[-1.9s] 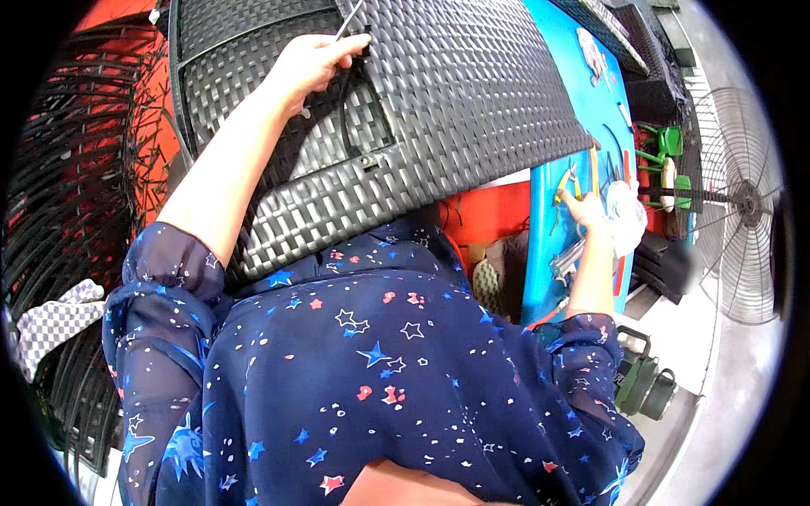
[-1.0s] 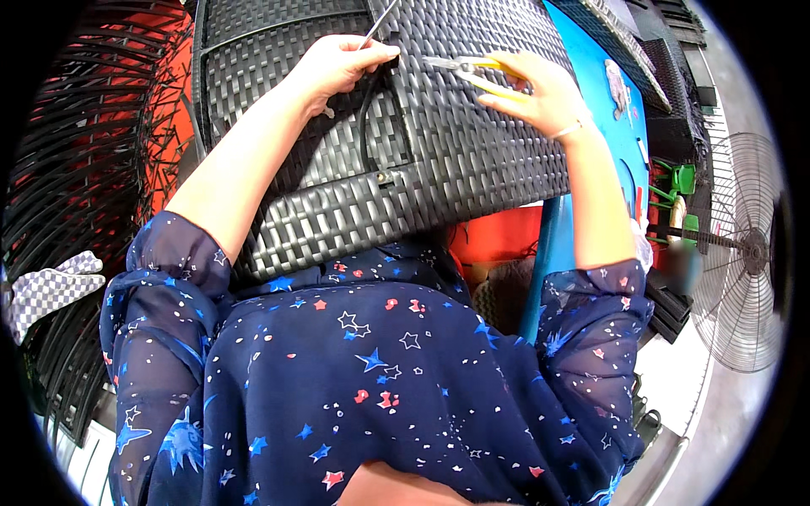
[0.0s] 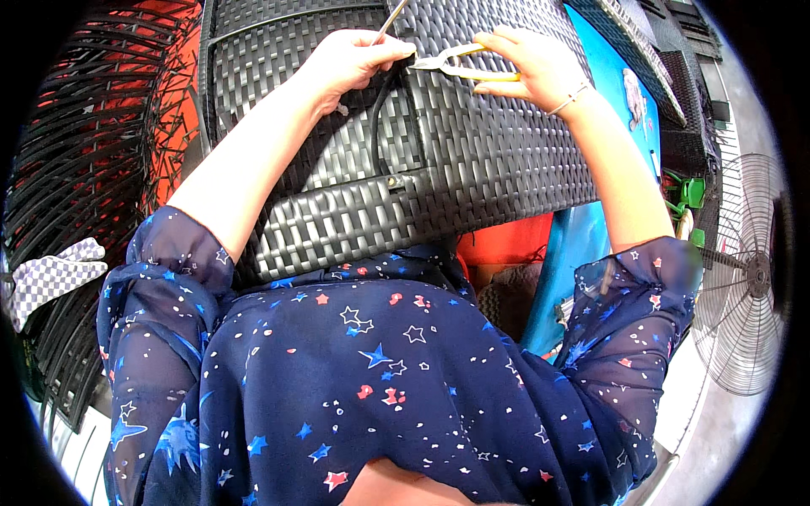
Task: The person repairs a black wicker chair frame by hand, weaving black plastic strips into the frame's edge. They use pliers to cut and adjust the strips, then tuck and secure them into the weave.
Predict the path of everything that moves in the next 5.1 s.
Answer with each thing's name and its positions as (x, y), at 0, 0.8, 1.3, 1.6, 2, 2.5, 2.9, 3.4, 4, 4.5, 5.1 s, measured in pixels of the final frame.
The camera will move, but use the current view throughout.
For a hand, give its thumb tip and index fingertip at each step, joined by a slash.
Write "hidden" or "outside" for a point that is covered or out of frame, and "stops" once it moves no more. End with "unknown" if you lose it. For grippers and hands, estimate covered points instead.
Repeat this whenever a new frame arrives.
black wicker chair panel: (405, 126) (405, 126) (405, 126) (405, 126) (409, 74) (422, 62) (403, 62) (403, 62) (388, 117) (292, 179) (349, 150)
yellow-handled pliers: (461, 63) (453, 61) (654, 163) (628, 221) (605, 217) (597, 208) stops
pointed metal weaving tool: (386, 25) (367, 20) (124, 111) (194, 98) (401, 112) (411, 80) (190, 87) (154, 235) (139, 289) (165, 273) (303, 187)
left hand: (411, 50)/(404, 60) (400, 35)/(388, 48) (126, 76)/(136, 85) (212, 38)/(224, 30) (386, 102)/(425, 66) (384, 84)/(398, 44) (230, 87)/(234, 78) (166, 186)/(178, 174) (182, 187)/(204, 181) (234, 215)/(263, 191) (243, 229)/(235, 194)
right hand: (483, 85)/(478, 36) (470, 82)/(470, 42) (637, 153)/(653, 154) (630, 209)/(636, 221) (604, 222)/(623, 226) (611, 213)/(613, 217) (615, 198)/(626, 199) (465, 179)/(500, 121) (418, 113)/(444, 69) (251, 259)/(238, 223) (350, 205)/(342, 191)

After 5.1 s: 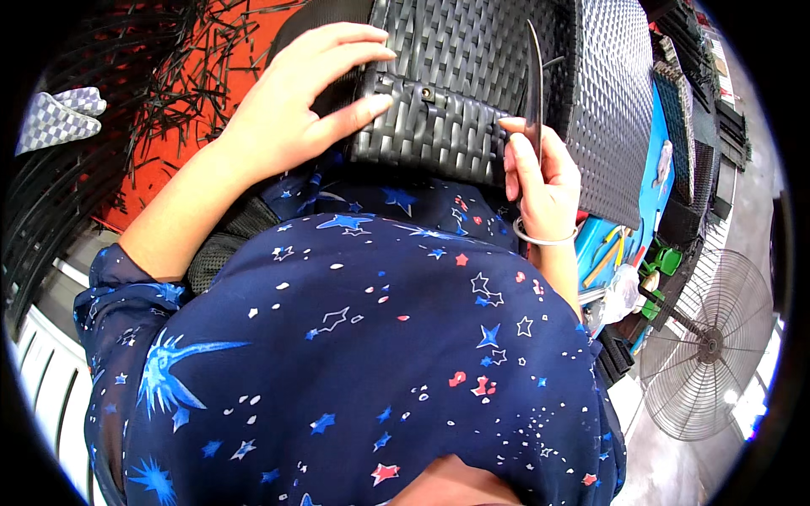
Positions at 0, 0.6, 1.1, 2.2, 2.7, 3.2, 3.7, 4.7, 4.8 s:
black wicker chair panel: (519, 89) (511, 101) (503, 95) (504, 98) (514, 60) (514, 60) (505, 51) outside outside
pointed metal weaving tool: (535, 101) (542, 103) (548, 92) hidden (632, 263) (649, 263) (677, 265) stops
left hand: (368, 101)/(386, 56) (375, 132)/(405, 87) (362, 73)/(367, 73) (326, 75)/(382, 66) (340, 8)/outside outside outside unknown
right hand: (510, 139)/(500, 122) (494, 141)/(483, 126) (498, 138)/(486, 124) (625, 188)/(616, 188) (613, 253)/(611, 257) (624, 223)/(619, 230) (608, 183)/(589, 165) (543, 36)/(503, 38) (509, 43)/(495, 47)

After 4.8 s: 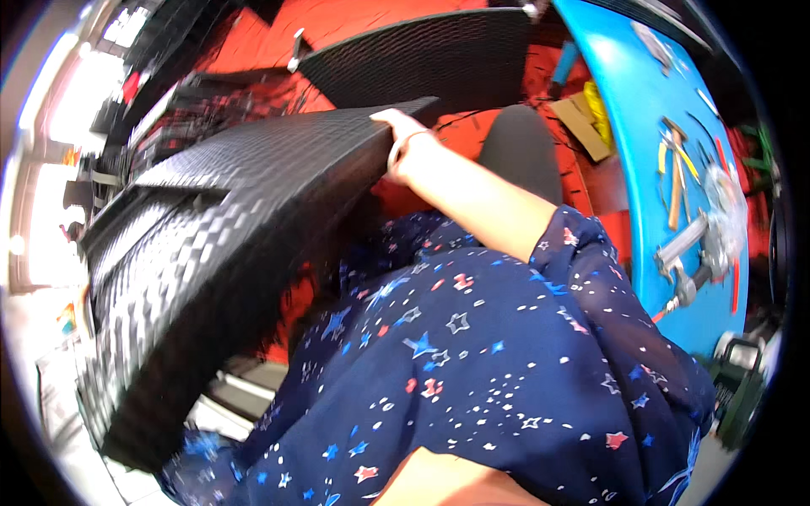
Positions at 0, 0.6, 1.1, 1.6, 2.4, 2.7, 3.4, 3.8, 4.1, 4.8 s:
black wicker chair panel: (221, 228) (344, 107) (384, 93) (346, 52) (367, 65) (375, 80) (376, 71) (346, 87) (320, 175) (368, 232)
left hand: (117, 220)/(124, 220) (196, 119)/(203, 137) (310, 189)/(303, 178) (337, 257)/(336, 256) (343, 244)/(340, 240) (343, 243)/(341, 239) (338, 244)/(337, 241) (273, 191)/(243, 164) (211, 166)/(203, 144) (331, 200)/(324, 184)
right hand: (373, 112)/(371, 126) (465, 68)/(447, 74) outside outside outside outside outside (492, 22)/outside (427, 195)/(477, 109) (418, 272)/(447, 173)

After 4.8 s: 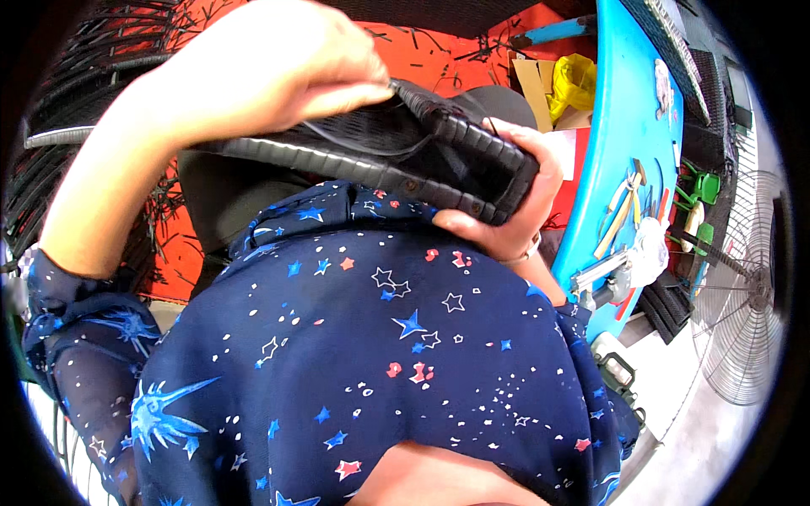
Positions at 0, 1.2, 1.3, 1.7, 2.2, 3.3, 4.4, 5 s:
black wicker chair panel: (348, 152) (302, 155) (305, 150) (331, 167) (358, 95) (372, 91) (351, 173) (351, 173)
black plastic strip: (373, 114) (349, 190) (356, 184) (370, 176) (391, 29) outside (493, 48) (460, 39)
left hand: (366, 98)/(362, 74) (275, 218)/(293, 180) (278, 213)/(296, 174) (294, 199)/(286, 170) (321, 32)/(308, 26) outside (470, 5)/(458, 14) (413, 44)/(399, 48)
right hand: (422, 217)/(506, 129) (450, 237)/(423, 172) (452, 237)/(425, 170) (454, 230)/(435, 164) (490, 122)/(479, 66) (503, 127)/(498, 68) (492, 78)/(455, 50) (451, 80)/(444, 89)

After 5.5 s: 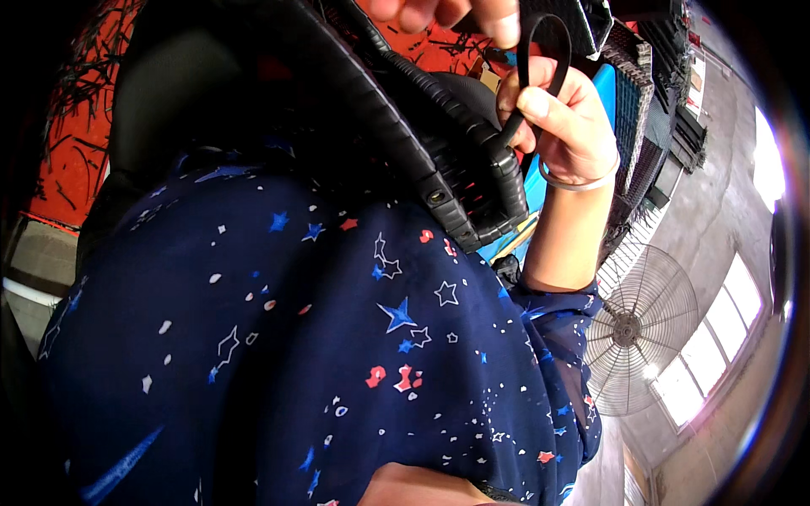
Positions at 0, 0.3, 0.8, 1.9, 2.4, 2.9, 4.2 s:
black wicker chair panel: (380, 114) (398, 117) (435, 156) (479, 172) (479, 172) (479, 172) (467, 156)
black plastic strip: (547, 38) (560, 36) (545, 34) (555, 28) (543, 35) (570, 76) (577, 96)
left hand: (477, 59)/(445, 33) (441, 67)/(411, 36) (388, 77)/(358, 37) (462, 133)/(437, 112) (474, 115)/(436, 52) (406, 113)/(414, 89) (521, 125)/(543, 111)
right hand: (522, 96)/(499, 98) (539, 94)/(514, 95) (520, 100)/(487, 93) (529, 36)/outside (517, 48)/(510, 2) (543, 106)/(579, 63) (489, 144)/(534, 118)

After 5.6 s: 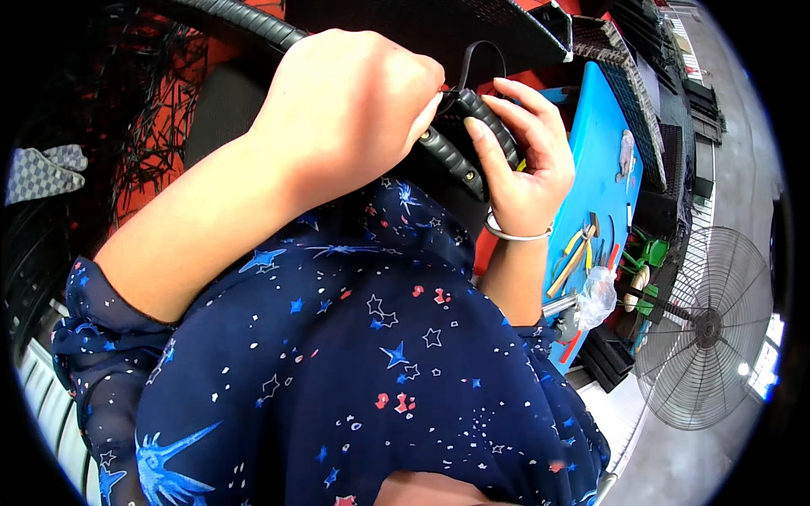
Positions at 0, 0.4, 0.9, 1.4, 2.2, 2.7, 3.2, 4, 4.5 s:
black wicker chair panel: (430, 133) (457, 101) (447, 102) (443, 107) (431, 111) (425, 115) (426, 114) (423, 118) (415, 120)
black plastic strip: (481, 48) (502, 27) (492, 25) (491, 30) (482, 39) (477, 41) (478, 40) (472, 42) (467, 45)
left hand: (427, 96)/(412, 92) (449, 69)/(439, 62) (439, 74)/(427, 68) (434, 78)/(427, 70) (410, 82)/(407, 72) (412, 87)/(405, 77) (414, 88)/(406, 80) (407, 95)/(406, 82) (402, 95)/(402, 84)
right hand: (471, 124)/(490, 102) (488, 99)/(504, 78) (476, 101)/(493, 78) (474, 103)/(492, 83) (470, 111)/(486, 91) (466, 113)/(483, 88) (464, 112)/(482, 92) (459, 115)/(474, 93) (456, 117)/(471, 94)

